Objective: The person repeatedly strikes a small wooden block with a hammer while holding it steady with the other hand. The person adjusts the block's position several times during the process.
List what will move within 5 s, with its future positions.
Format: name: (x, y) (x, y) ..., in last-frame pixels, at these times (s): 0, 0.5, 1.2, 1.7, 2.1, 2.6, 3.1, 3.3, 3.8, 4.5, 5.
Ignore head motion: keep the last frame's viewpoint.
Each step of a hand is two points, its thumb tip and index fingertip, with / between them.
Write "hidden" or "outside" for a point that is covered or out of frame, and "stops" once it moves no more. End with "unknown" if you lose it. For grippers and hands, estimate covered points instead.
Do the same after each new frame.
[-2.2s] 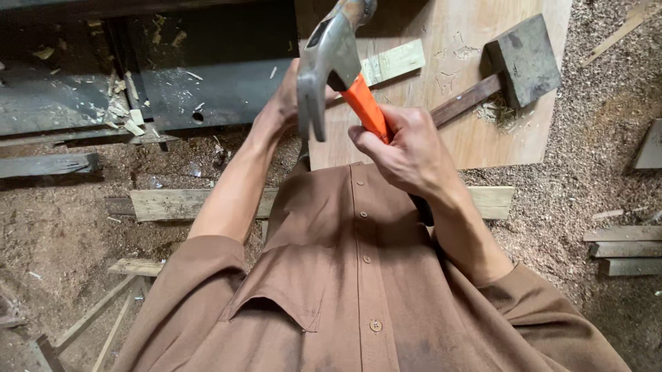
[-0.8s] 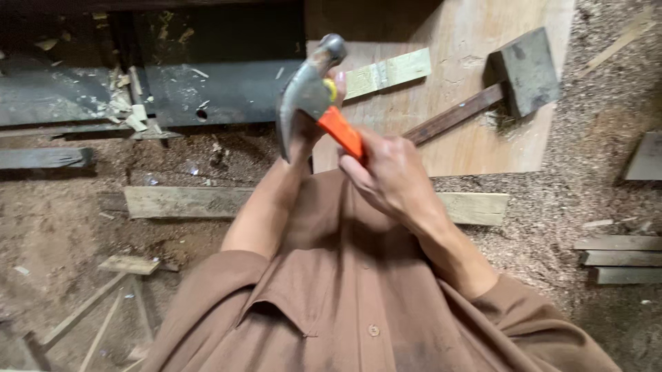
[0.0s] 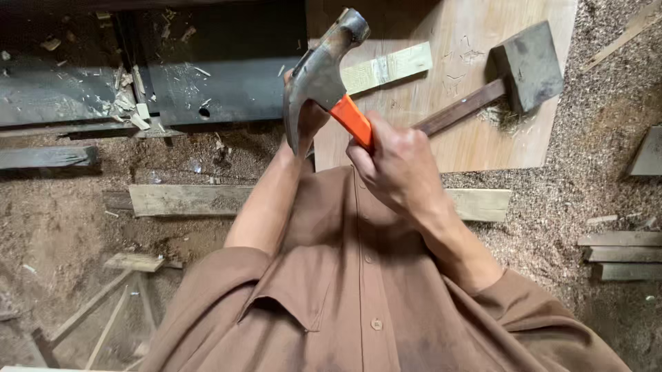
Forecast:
claw hammer with orange handle: (350, 116) (338, 120) (346, 121) (352, 125) (350, 124) (362, 137) (365, 131) (355, 126) (366, 130) (357, 128) (397, 114)
left hand: (335, 78)/(332, 82) (332, 76)/(331, 75) (334, 77)/(336, 70) (339, 84)/(337, 83) (339, 94)/(341, 86) (342, 95)/(343, 88) (338, 91)/(343, 84) (342, 89)/(342, 88) (345, 92)/(341, 93) (340, 94)/(342, 91) (324, 71)/(319, 76)
right hand: (356, 147)/(368, 144) (348, 152)/(361, 134) (356, 148)/(368, 137) (360, 152)/(371, 140) (363, 156)/(376, 151) (368, 162)/(379, 154) (369, 155)/(379, 150) (366, 154)/(378, 147) (370, 154)/(378, 146) (368, 153)/(375, 142) (394, 141)/(392, 144)

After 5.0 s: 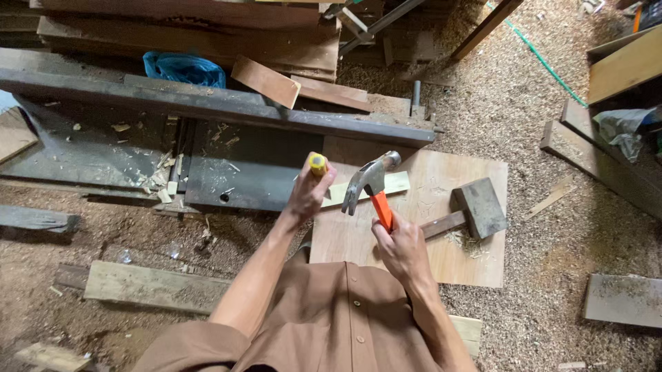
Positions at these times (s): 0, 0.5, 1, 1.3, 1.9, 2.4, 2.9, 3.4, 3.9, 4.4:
claw hammer with orange handle: (380, 204) (377, 204) (363, 202) (370, 204) (364, 205) (364, 204) (382, 201) stops
chisel with yellow handle: (318, 166) (334, 181) (335, 178) (336, 177) hidden hidden (334, 162) (338, 174) (340, 182) (336, 200)
left hand: (332, 171)/(328, 174) (345, 181)/(341, 178) (341, 197)/(345, 192) (350, 194)/(348, 195) (351, 192)/(353, 182) (354, 191)/(353, 182) (347, 180)/(345, 171) (348, 187)/(340, 174) (345, 190)/(343, 177) (343, 200)/(341, 190)

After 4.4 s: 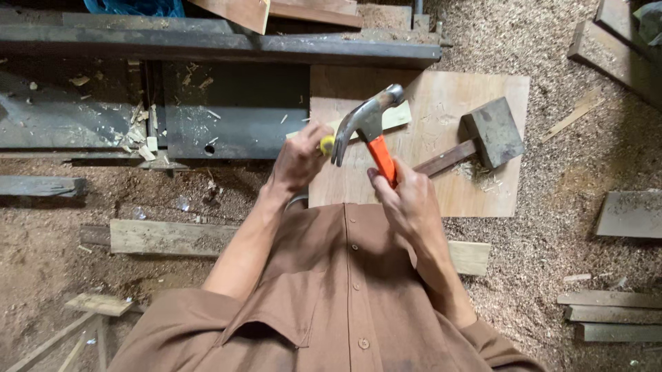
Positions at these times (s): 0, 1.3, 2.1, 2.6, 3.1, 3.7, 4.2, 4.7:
claw hammer with orange handle: (379, 151) (358, 146) (359, 154) (357, 167) (352, 153) (367, 151) (349, 152) (360, 157)
chisel with yellow handle: (327, 146) hidden hidden hidden hidden (339, 138) hidden hidden
left hand: (335, 144)/(332, 134) (340, 142)/(340, 141) (342, 140)/(343, 140) (347, 136)/(344, 141) (345, 138)/(348, 134) (343, 136)/(341, 135) (348, 133)/(342, 137) (330, 126)/(337, 141)
right hand: (373, 169)/(380, 174) (361, 171)/(373, 166) (362, 173)/(376, 168) (359, 180)/(369, 174) (361, 178)/(374, 174) (368, 171)/(375, 166) (357, 173)/(371, 167) (366, 178)/(374, 171)

